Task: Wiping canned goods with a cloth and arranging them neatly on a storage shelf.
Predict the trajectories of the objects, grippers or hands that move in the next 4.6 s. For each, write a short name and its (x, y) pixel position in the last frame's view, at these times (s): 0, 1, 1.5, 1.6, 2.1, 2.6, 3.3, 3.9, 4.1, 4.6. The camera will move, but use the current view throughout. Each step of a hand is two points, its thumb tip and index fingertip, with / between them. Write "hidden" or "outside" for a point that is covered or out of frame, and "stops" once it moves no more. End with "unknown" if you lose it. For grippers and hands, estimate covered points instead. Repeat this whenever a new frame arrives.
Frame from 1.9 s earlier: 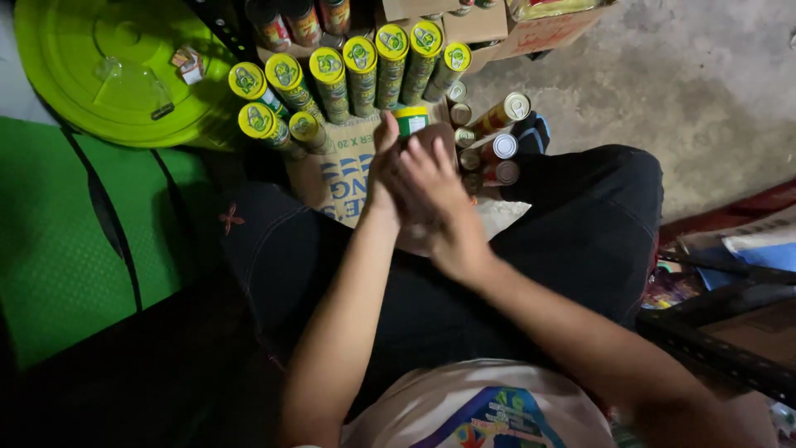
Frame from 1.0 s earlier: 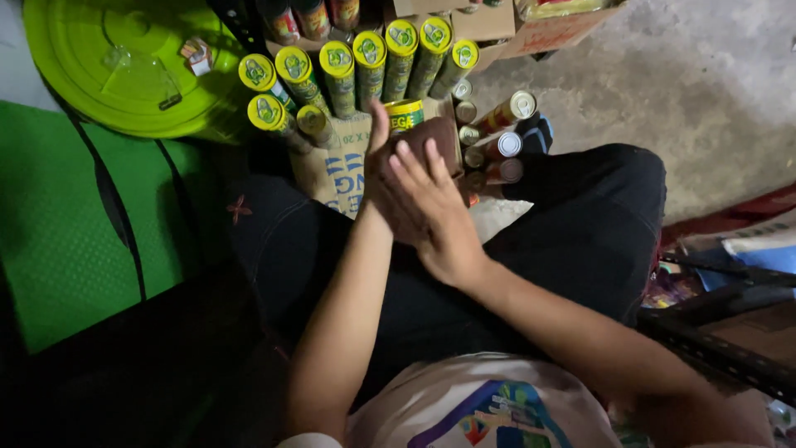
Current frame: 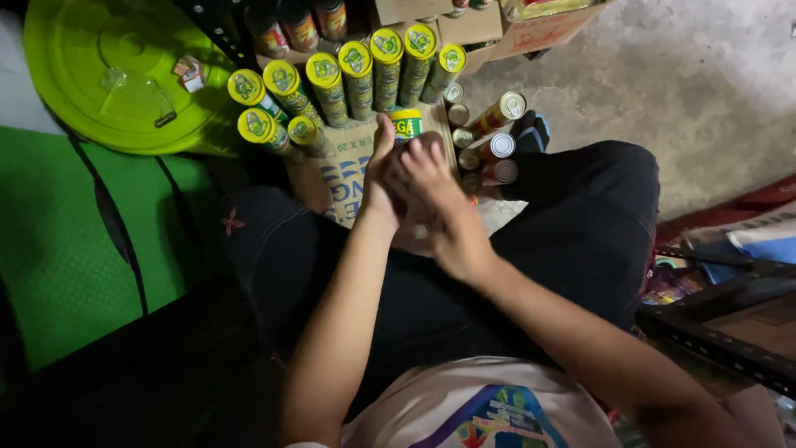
brown cloth: (423, 159) (456, 165) (439, 160) (438, 169) (442, 161) (468, 177) (447, 168) (429, 155) (446, 164) (434, 180)
green Mega sardines can with yellow lid: (405, 132) (404, 146) (396, 149) (396, 150) (399, 150) (385, 135) (416, 158) stops
left hand: (387, 119)/(416, 123) (395, 129)/(417, 138) (391, 136)/(414, 138) (393, 138)/(414, 138) (399, 138)/(414, 138) (424, 146)/(384, 111) (437, 176)/(425, 133) (426, 168)/(428, 135) (415, 171)/(428, 133) (423, 174)/(433, 136)
right hand: (419, 204)/(408, 153) (433, 157)/(445, 138) (434, 179)/(431, 152) (428, 182)/(424, 156) (431, 176)/(439, 161) (463, 147)/(466, 153) (447, 182)/(448, 164) (425, 177)/(434, 145) (440, 184)/(450, 153) (439, 185)/(436, 179)

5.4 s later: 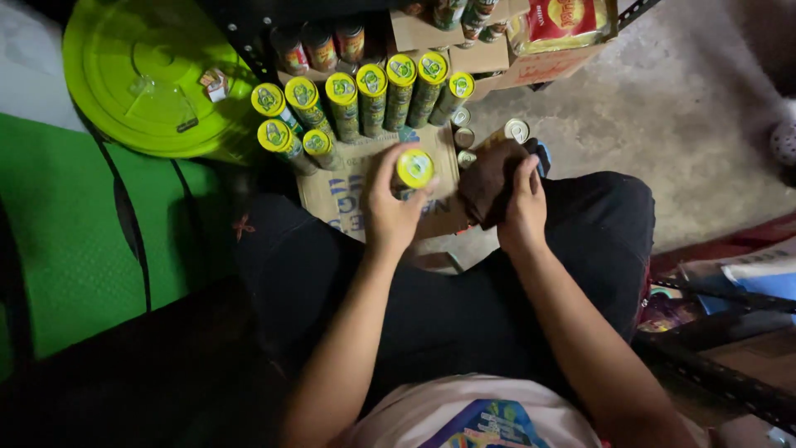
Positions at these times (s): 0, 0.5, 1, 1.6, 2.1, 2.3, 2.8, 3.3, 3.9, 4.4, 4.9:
brown cloth: (490, 180) (476, 188) (472, 206) (464, 220) (551, 80) outside outside outside outside outside (457, 186)
green Mega sardines can with yellow lid: (413, 173) (416, 173) (417, 167) (424, 154) outside hidden outside outside outside outside hidden
left hand: (433, 183)/(418, 146) (428, 170)/(407, 149) (408, 161)/(413, 154) (428, 172)/(413, 137) outside unknown
right hand: (531, 148)/(528, 152) (501, 146)/(492, 149) (453, 173)/(457, 168) (437, 195)/(444, 173) (524, 23)/(543, 13) outside outside outside outside outside (513, 154)/(465, 166)

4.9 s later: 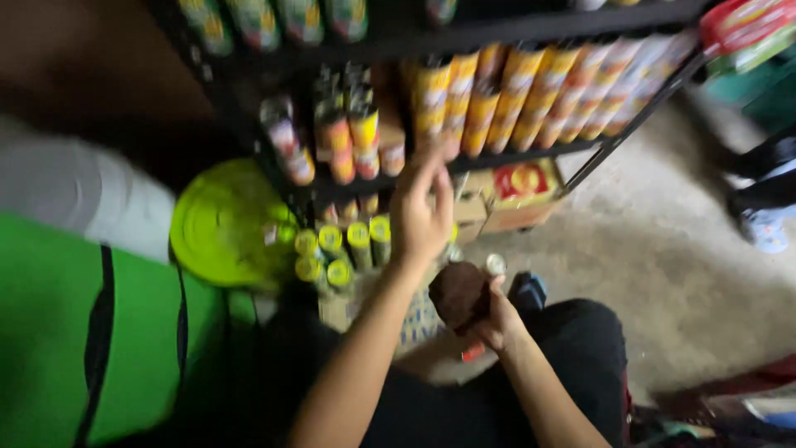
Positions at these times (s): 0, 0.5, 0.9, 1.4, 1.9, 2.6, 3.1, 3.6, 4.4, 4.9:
brown cloth: (460, 295) (462, 272) (460, 287) (453, 277) (424, 297) (427, 294) (435, 291) (432, 299) (444, 285) (432, 298)
green Mega sardines can with yellow lid: (338, 275) (338, 275) (370, 287) (417, 305) hidden hidden (426, 275) (423, 281) (425, 294) (426, 286)
left hand: (443, 168)/(448, 137) (379, 286)/(353, 259) (343, 275)/(344, 280) (419, 322)/(407, 286) (422, 280)/(435, 278) (403, 286)/(423, 283) (415, 280)/(423, 267) (442, 294)/(433, 278) (409, 278)/(422, 276) (415, 273)/(430, 275)
right hand: (500, 265)/(465, 278) (472, 260)/(460, 263) (462, 275)/(464, 270) (452, 282)/(454, 264) (430, 333)/(409, 288) (433, 326)/(418, 273) (432, 330)/(414, 286) (421, 339)/(407, 296) (438, 293)/(439, 273) (444, 320)/(433, 278)

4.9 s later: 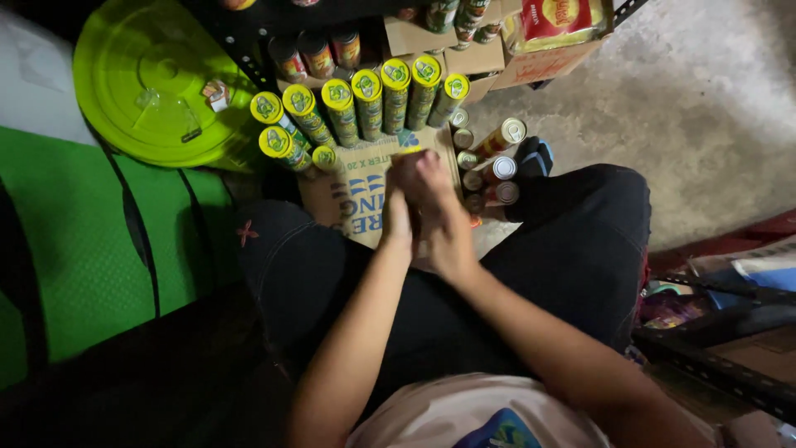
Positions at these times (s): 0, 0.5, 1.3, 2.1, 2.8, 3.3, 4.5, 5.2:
brown cloth: (417, 184) (415, 191) (435, 180) (431, 166) (465, 183) (430, 196) (469, 178) (458, 168)
green Mega sardines can with yellow lid: (408, 168) (402, 167) (411, 181) (408, 181) (394, 171) (394, 161) (401, 159) (427, 165)
left hand: (395, 152)/(413, 154) (386, 165)/(400, 167) (394, 159)/(397, 156) (393, 158)/(409, 165) (377, 152)/(395, 155) (377, 157)/(399, 162) (431, 164)/(398, 135) (446, 180)/(439, 142)
right hand: (429, 209)/(420, 159) (401, 218)/(401, 170) (429, 203)/(439, 166) (432, 187)/(424, 151) (473, 153)/(487, 153) (424, 198)/(414, 180) (457, 161)/(468, 160) (459, 184)/(463, 167)

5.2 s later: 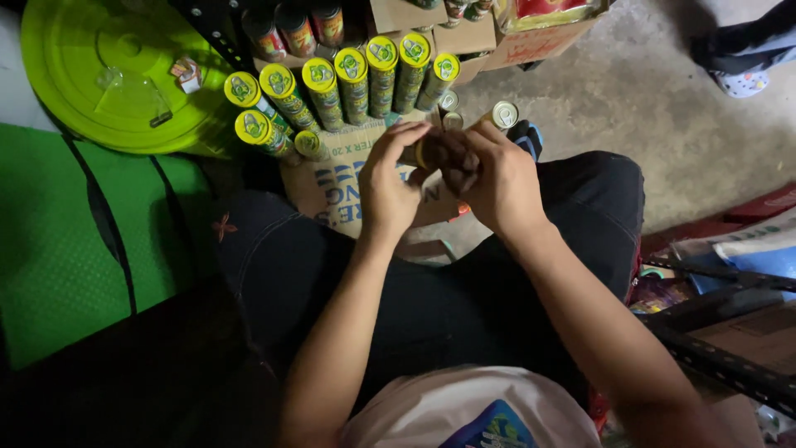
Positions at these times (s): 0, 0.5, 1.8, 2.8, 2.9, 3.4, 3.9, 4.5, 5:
brown cloth: (450, 157) (451, 163) (399, 183) stops
green Mega sardines can with yellow lid: (418, 153) (414, 156) (406, 137) hidden hidden hidden hidden hidden hidden
left hand: (438, 169)/(430, 129) (432, 170)/(428, 130) (415, 147)/(391, 116) unknown
right hand: (451, 173)/(455, 155) (443, 167)/(460, 166) (442, 154)/(437, 142) unknown

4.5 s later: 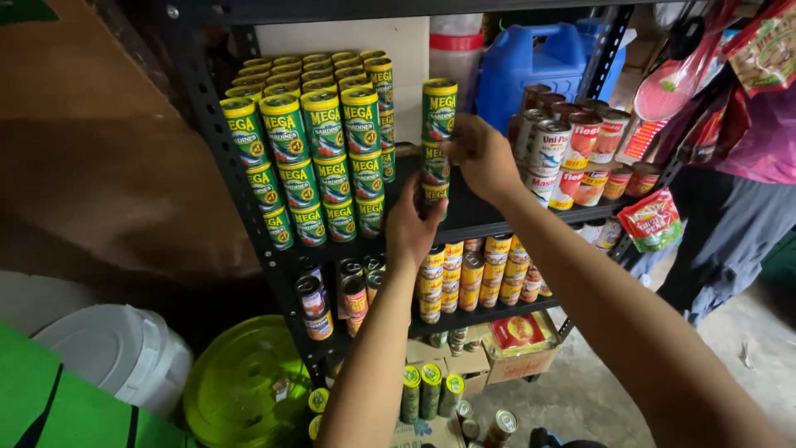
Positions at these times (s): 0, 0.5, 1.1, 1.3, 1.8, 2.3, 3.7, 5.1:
green Mega sardines can with yellow lid: (435, 164) (424, 169) (382, 147) (381, 147) (379, 147) (376, 152) (386, 151) hidden
green Mega sardines can with yellow lid: (439, 111) (425, 119) (377, 104) (378, 105) (375, 105) (372, 105) (381, 107) hidden
green Mega sardines can with yellow lid: (434, 202) (425, 198) (388, 169) (387, 171) (384, 171) (383, 172) (385, 175) hidden
left hand: (448, 202)/(421, 173) (436, 269)/(426, 221) (436, 256)/(426, 222) (437, 260)/(426, 220) (436, 256)/(427, 221) (436, 257)/(425, 221) (435, 270)/(425, 221) (473, 406)/(454, 352)
right hand: (435, 147)/(442, 132) (426, 208)/(432, 183) (391, 197)/(397, 175) (390, 197)/(396, 175) (390, 198)/(395, 175) (384, 201)/(392, 179) (386, 198)/(392, 183) (471, 355)/(427, 337)

